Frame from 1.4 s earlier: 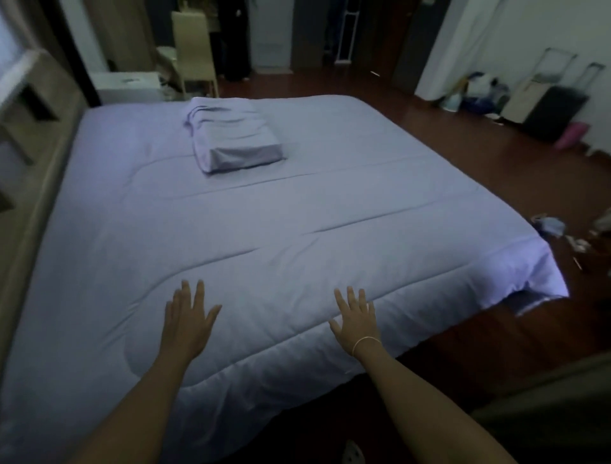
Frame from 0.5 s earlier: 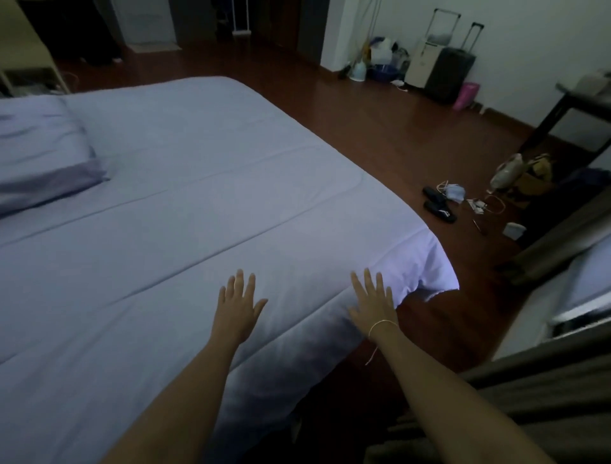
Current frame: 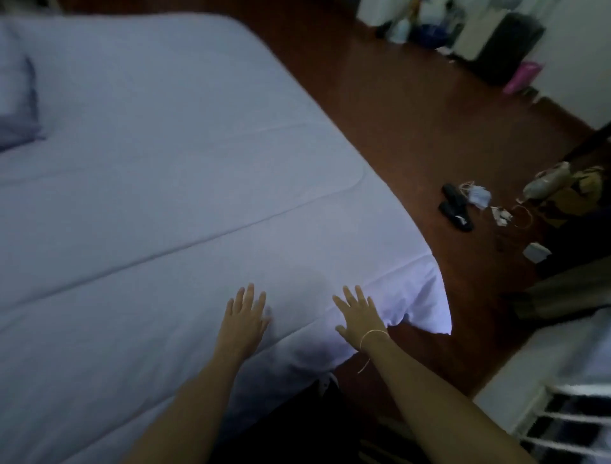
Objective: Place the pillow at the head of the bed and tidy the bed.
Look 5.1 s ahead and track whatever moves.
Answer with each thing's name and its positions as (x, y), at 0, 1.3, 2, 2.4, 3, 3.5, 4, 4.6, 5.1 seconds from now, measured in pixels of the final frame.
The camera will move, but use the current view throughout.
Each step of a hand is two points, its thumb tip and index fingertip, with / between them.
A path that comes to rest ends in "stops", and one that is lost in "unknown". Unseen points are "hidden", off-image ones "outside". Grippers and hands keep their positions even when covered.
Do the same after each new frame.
lavender quilt: (162, 201) (292, 228) (310, 215) (279, 178) stops
left hand: (266, 322)/(256, 306) (375, 297)/(360, 279) (415, 264)/(397, 249) (428, 251)/(405, 249) (485, 139)/(448, 136) (424, 108)/(409, 104) (376, 49)/(366, 46) (308, 21)/(299, 19) (252, 2)/(240, 0)
right hand: (336, 323)/(335, 291) (436, 288)/(449, 267) (439, 257)/(437, 241) (468, 231)/(444, 228) (480, 146)/(470, 133) (452, 93)/(441, 84) (401, 46)/(392, 38) (324, 11)/(314, 4) outside

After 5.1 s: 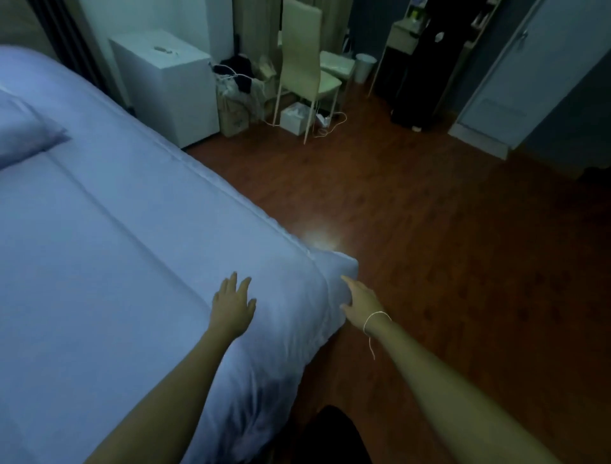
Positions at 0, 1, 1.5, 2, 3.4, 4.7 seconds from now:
lavender quilt: (115, 268) (177, 264) outside stops
left hand: (253, 299)/(245, 277) (283, 257)/(259, 251) (273, 260)/(251, 255) (256, 218)/(243, 235) (145, 81)/(131, 79) (12, 40)/outside
right hand: (343, 304)/(345, 278) (319, 259)/(318, 265) (276, 248)/(272, 233) (289, 197)/(278, 182) (178, 71)/(168, 62) (32, 45)/(38, 49)

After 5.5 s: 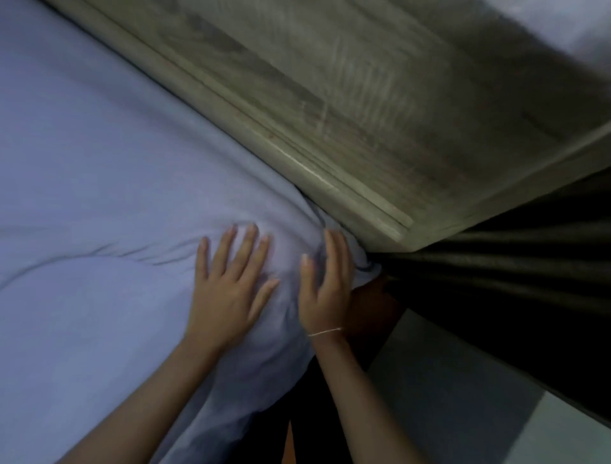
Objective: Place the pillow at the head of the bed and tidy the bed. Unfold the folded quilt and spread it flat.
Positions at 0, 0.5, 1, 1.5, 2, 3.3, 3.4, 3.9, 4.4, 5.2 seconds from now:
lavender quilt: (134, 230) (125, 257) (112, 268) (96, 298) outside stops
left hand: (270, 271)/(262, 235) (231, 236)/(209, 194) (229, 237)/(206, 195) (244, 351)/(239, 311) (207, 435)/(216, 403) outside outside outside outside outside
right hand: (309, 251)/(325, 231) (349, 269)/(356, 262) (315, 238)/(315, 221) (314, 239)/(323, 222) (256, 317)/(285, 275) outside outside outside outside outside

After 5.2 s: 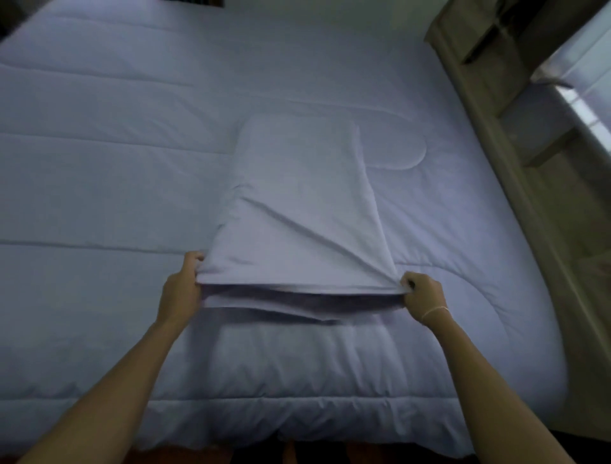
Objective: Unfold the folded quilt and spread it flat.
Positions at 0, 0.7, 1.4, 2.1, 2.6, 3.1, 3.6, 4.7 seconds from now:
pillow in lavender pillowcase: (301, 215) (304, 232) (304, 242) stops
left hand: (206, 280)/(204, 260) (218, 315)/(205, 311) (286, 270)/(279, 249) (250, 194)/(235, 183) (282, 156)/(274, 142) (294, 221)/(282, 207) (276, 329)/(271, 299) (253, 297)/(245, 275)
right hand: (411, 299)/(407, 298) (381, 327)/(384, 340) (310, 272)/(320, 251) (366, 186)/(380, 176) (337, 149)/(343, 139) (316, 208)/(329, 190) (332, 296)/(350, 273) (325, 285)/(334, 261)

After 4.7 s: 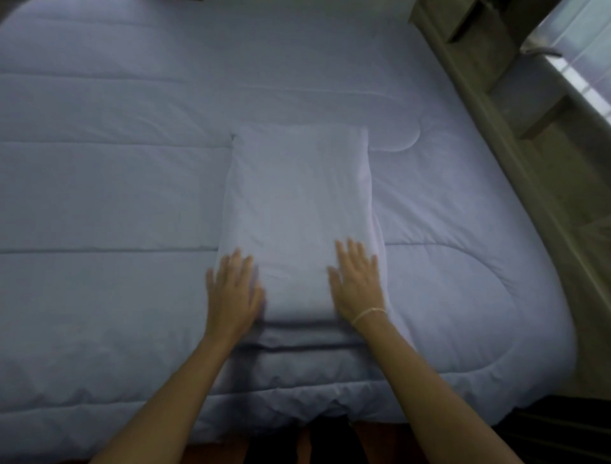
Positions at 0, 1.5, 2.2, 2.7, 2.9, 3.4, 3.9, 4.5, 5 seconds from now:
pillow in lavender pillowcase: (301, 230) (309, 239) (550, 237) (567, 240) (562, 240) (564, 248) (576, 246) outside outside
left hand: (260, 286)/(249, 265) (258, 209)/(248, 223) (491, 218)/(477, 229) (503, 235)/(493, 249) (518, 245)/(498, 263) (525, 272)/(493, 266) outside/(610, 143) outside outside
right hand: (332, 268)/(339, 244) (375, 210)/(384, 228) outside outside outside outside outside outside outside

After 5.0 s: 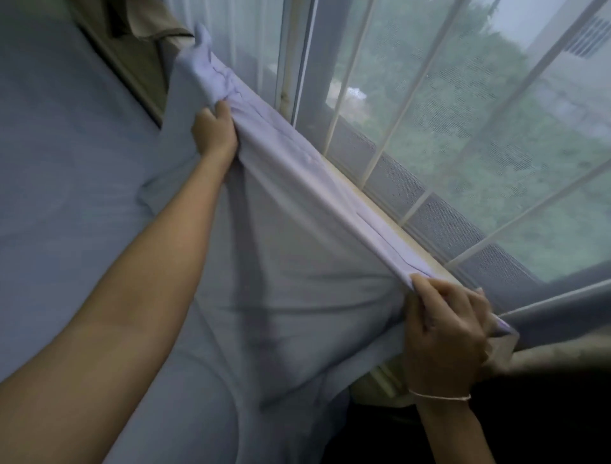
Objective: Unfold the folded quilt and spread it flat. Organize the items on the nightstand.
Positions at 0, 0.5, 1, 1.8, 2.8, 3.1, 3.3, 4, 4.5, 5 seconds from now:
pillow in lavender pillowcase: (282, 244) (278, 238) (288, 247) (278, 238) (279, 258) (279, 258) (279, 258) hidden hidden hidden
left hand: (216, 100)/(213, 118) (186, 280)/(177, 279) (197, 316)/(190, 332) (229, 320)/(210, 293) outside outside outside outside outside outside
right hand: (419, 287)/(416, 277) (288, 381)/(309, 386) (292, 435)/(312, 462) (272, 397)/(269, 365) outside outside outside outside outside outside

